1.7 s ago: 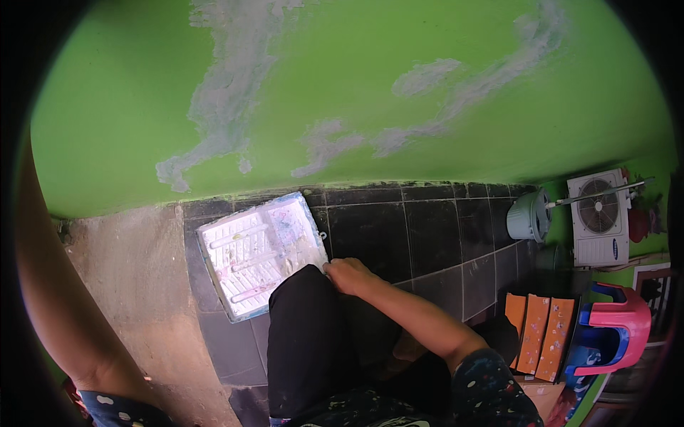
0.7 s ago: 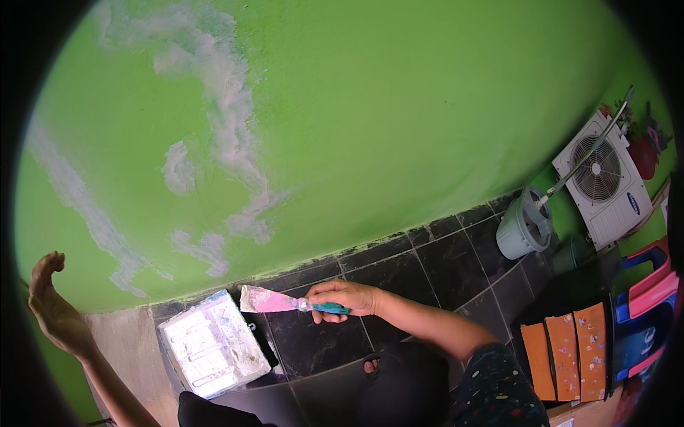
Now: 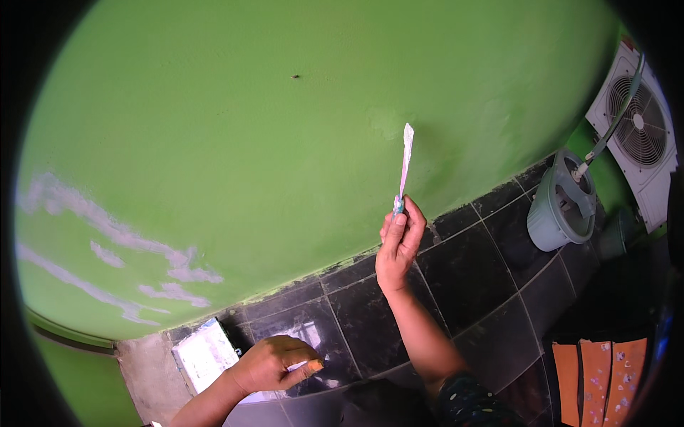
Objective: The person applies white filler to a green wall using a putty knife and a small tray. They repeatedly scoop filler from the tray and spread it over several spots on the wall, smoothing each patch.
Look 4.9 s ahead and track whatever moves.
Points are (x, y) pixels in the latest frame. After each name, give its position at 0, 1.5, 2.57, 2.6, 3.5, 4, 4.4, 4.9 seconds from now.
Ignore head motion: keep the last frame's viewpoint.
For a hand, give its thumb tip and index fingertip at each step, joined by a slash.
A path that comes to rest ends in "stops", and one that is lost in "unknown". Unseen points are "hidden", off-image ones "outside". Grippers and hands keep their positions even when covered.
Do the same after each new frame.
putty knife with pink blade and teal handle: (401, 192) (363, 199) (391, 172) (390, 168) (395, 174) (397, 179) (385, 186) (235, 361)
left hand: (318, 366)/(313, 362) (297, 410)/(298, 389) (273, 426)/(271, 403) (273, 425)/(271, 402) (274, 422)/(271, 397) (273, 425)/(270, 400) outside/(265, 408) outside
right hand: (395, 215)/(400, 199) (348, 220)/(365, 206) (366, 196)/(384, 182) (363, 194)/(382, 181) (368, 198)/(386, 185) (376, 200)/(392, 188) (369, 212)/(385, 195) (245, 361)/(239, 354)

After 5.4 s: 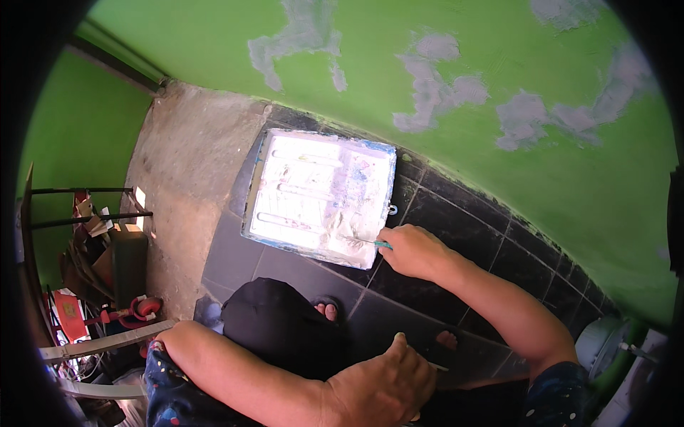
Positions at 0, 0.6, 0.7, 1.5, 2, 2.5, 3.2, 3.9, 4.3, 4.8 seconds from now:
putty knife with pink blade and teal handle: (371, 242) (436, 236) (476, 242) (635, 263) (637, 252) (640, 239) (642, 244) (643, 241) (641, 241) (640, 247)
left hand: (417, 414)/(429, 373) (425, 405)/(432, 358) (424, 399)/(427, 349) (414, 352)/(420, 315) (406, 331)/(405, 302) (415, 331)/(410, 302) stops
right hand: (384, 250)/(385, 243) (454, 238)/(438, 239) (497, 246)/(476, 240) (624, 270)/(633, 269) (627, 257)/(633, 257) (627, 242)/(634, 245) (629, 245)/(634, 246) (631, 240)/(638, 243) (629, 239)/(636, 244) (628, 248)/(634, 251)

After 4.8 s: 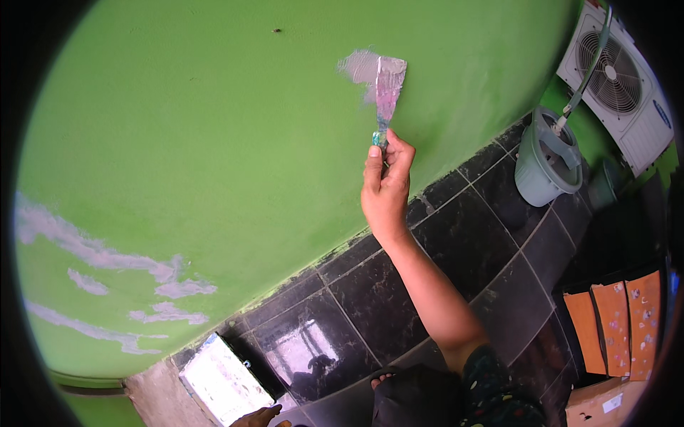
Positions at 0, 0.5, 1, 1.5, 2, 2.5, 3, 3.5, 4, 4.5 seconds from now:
putty knife with pink blade and teal handle: (383, 125) (387, 138) (397, 153) (417, 156) (397, 146) (387, 140) (387, 125) (376, 121) (368, 126) (391, 123)
right hand: (372, 155)/(385, 139) (384, 157)/(396, 143) (389, 171)/(399, 156) (411, 175)/(421, 158) (383, 170)/(394, 155) (369, 168)/(383, 150) (363, 157)/(379, 140) (356, 156)/(376, 140) (355, 163)/(373, 143) (400, 156)/(407, 131)

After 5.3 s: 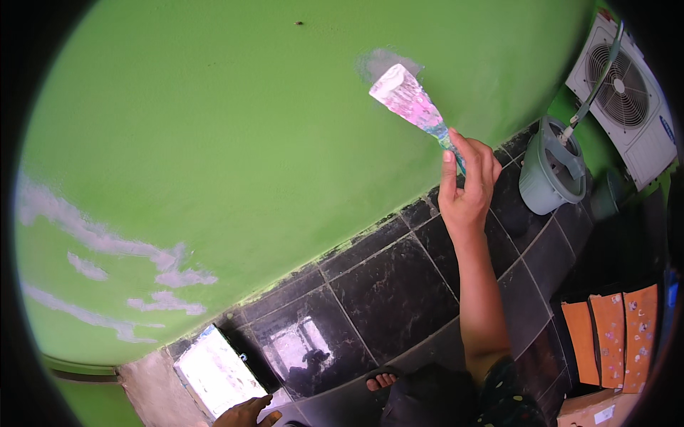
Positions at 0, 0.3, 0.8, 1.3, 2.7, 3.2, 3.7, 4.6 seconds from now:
putty knife with pink blade and teal handle: (439, 130) (444, 141) (447, 141) (451, 145) (402, 136) (386, 117) (366, 117) (379, 111)
right hand: (446, 154)/(450, 131) (452, 161)/(455, 139) (454, 161)/(458, 140) (455, 162)/(460, 143) (394, 163)/(411, 142) (366, 150)/(384, 133) (345, 152)/(365, 135) (360, 147)/(380, 129)

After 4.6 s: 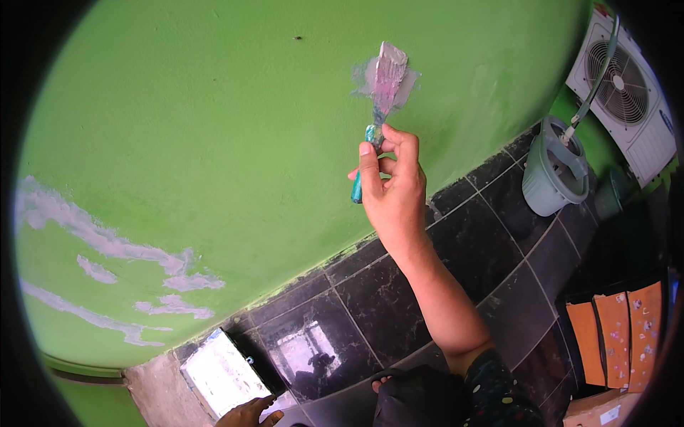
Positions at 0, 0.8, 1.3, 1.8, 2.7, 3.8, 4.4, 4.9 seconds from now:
putty knife with pink blade and teal handle: (378, 118) (369, 164) (375, 153) (367, 153) (379, 115) (378, 124) (377, 124) (388, 119)
right hand: (361, 154)/(380, 136) (353, 191)/(371, 173) (357, 186)/(374, 168) (351, 185)/(367, 167) (358, 148)/(376, 134) (363, 156)/(380, 140) (361, 152)/(377, 138) (372, 148)/(388, 136)

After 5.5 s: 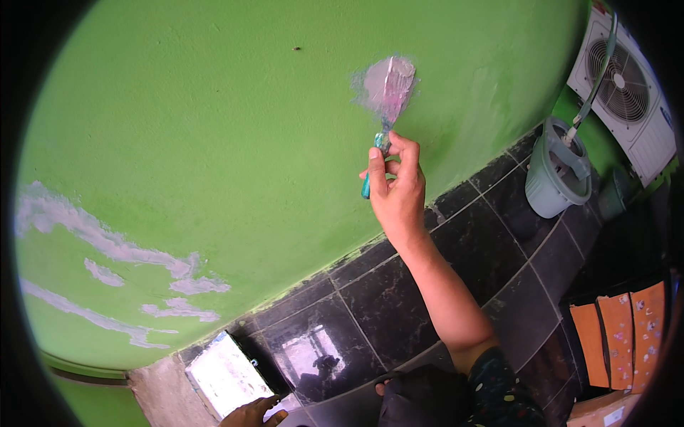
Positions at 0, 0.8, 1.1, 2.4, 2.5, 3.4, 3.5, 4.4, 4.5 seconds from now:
putty knife with pink blade and teal handle: (386, 126) (379, 178) (376, 139) (393, 174) (400, 141) (395, 174) (398, 167) (401, 127) (409, 161)
right hand: (372, 154)/(387, 140) (369, 200)/(382, 184) (364, 165)/(378, 150) (381, 194)/(395, 178) (387, 169)/(401, 153) (392, 190)/(402, 174) (392, 186)/(403, 169) (400, 150)/(411, 132) (404, 175)/(415, 159)

